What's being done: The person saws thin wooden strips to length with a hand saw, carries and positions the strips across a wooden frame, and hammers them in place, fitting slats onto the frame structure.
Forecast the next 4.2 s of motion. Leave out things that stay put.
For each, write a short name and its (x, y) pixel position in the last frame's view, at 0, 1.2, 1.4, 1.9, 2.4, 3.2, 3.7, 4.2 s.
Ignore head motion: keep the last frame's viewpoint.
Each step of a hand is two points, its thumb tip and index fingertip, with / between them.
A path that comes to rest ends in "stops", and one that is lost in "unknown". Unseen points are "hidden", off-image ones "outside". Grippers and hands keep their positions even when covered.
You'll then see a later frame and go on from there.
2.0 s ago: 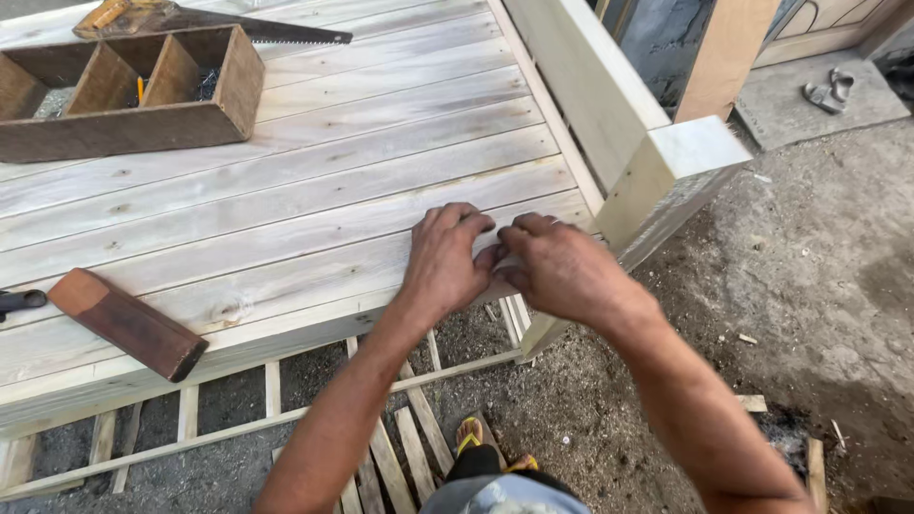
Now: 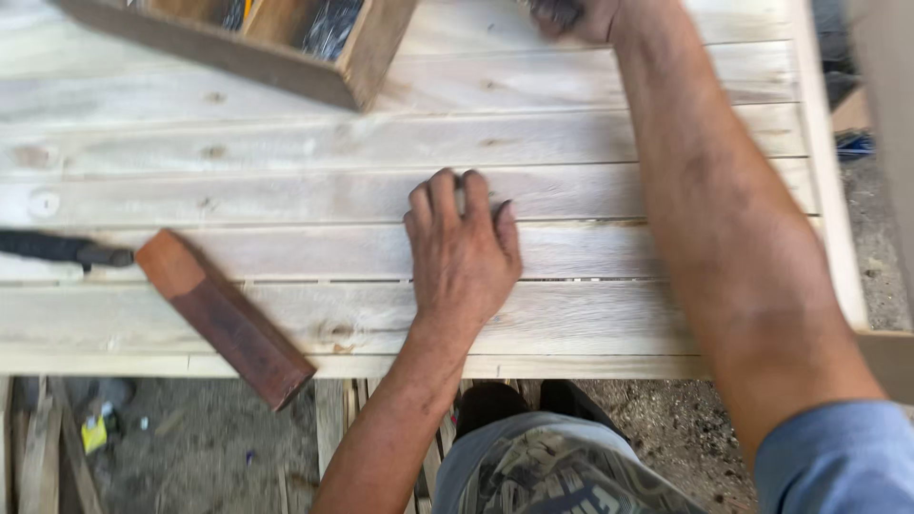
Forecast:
hand saw with yellow wooden handle: (550, 9) hidden hidden outside outside outside outside outside
left hand: (512, 209)/(480, 186) outside outside outside outside outside outside outside
right hand: outside/(531, 4) outside outside outside outside outside outside outside

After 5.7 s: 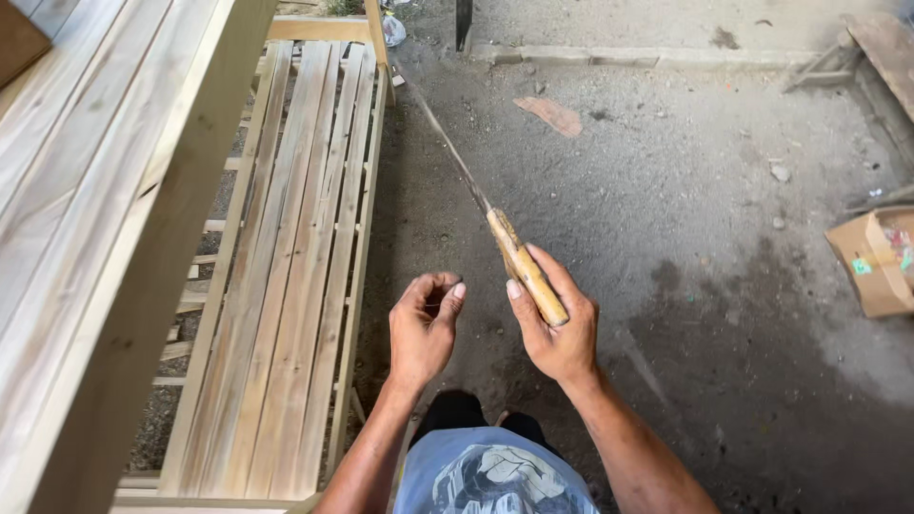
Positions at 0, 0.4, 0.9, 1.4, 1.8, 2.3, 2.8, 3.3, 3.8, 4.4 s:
hand saw with yellow wooden handle: (486, 207) (525, 95) outside outside outside outside outside outside (382, 20) (389, 35)
left hand: (459, 288)/(457, 286) (497, 168)/(493, 171) (525, 41)/(519, 44) outside outside outside (392, 4)/(389, 9) (388, 56)/(386, 59) (367, 83)/(365, 81) (400, 76)/(392, 73)
right hand: (516, 284)/(530, 246) (564, 137)/(558, 122) (575, 16)/(568, 8) outside outside outside outside (404, 6)/(397, 0) (403, 24)/(397, 20) (409, 34)/(402, 33)

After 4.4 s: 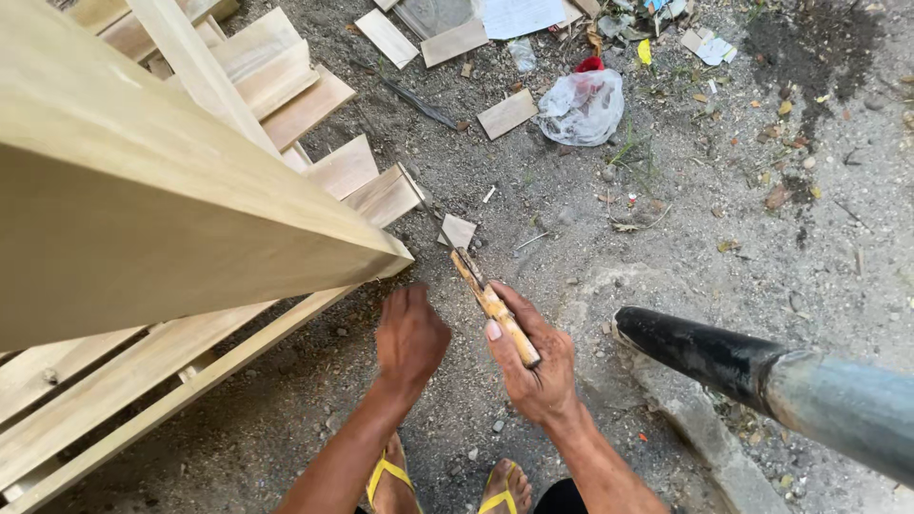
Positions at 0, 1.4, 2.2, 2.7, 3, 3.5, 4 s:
hand saw with yellow wooden handle: (456, 254) (449, 244) (451, 253) (451, 247) (447, 238) (439, 229) (473, 263)
left hand: (422, 310)/(420, 281) (392, 193)/(385, 171) (382, 176)/(384, 164) (395, 180)/(400, 168) (398, 176)/(398, 165) (394, 171)/(395, 166) (402, 191)/(397, 168)
right hand: (493, 326)/(497, 283) (496, 319)/(498, 274) (498, 329)/(500, 284) (504, 324)/(503, 280) (496, 315)/(498, 272) (487, 298)/(487, 258) (509, 317)/(506, 272)

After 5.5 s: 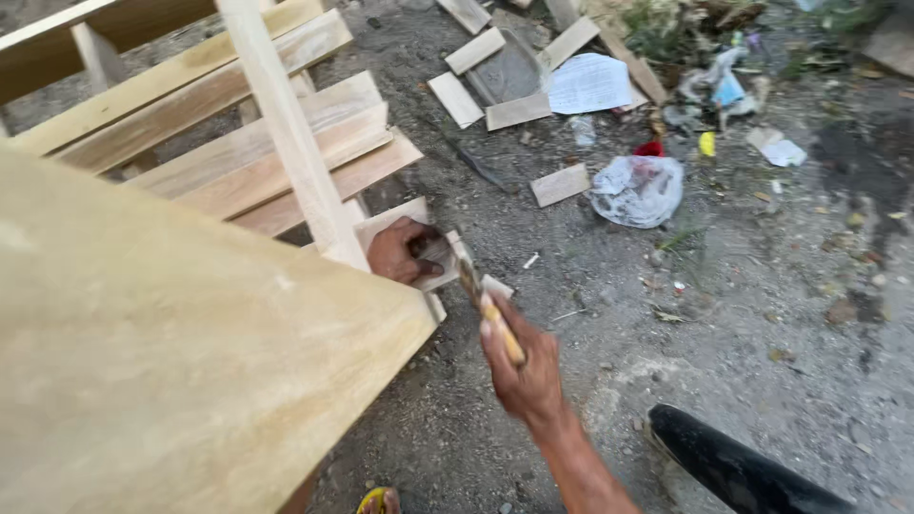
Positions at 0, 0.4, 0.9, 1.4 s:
hand saw with yellow wooden handle: (470, 278) (466, 278) (497, 324) (502, 356)
right hand: (495, 337)/(498, 307) (487, 331)/(495, 296) (526, 398)/(528, 353) (535, 412)/(539, 368)

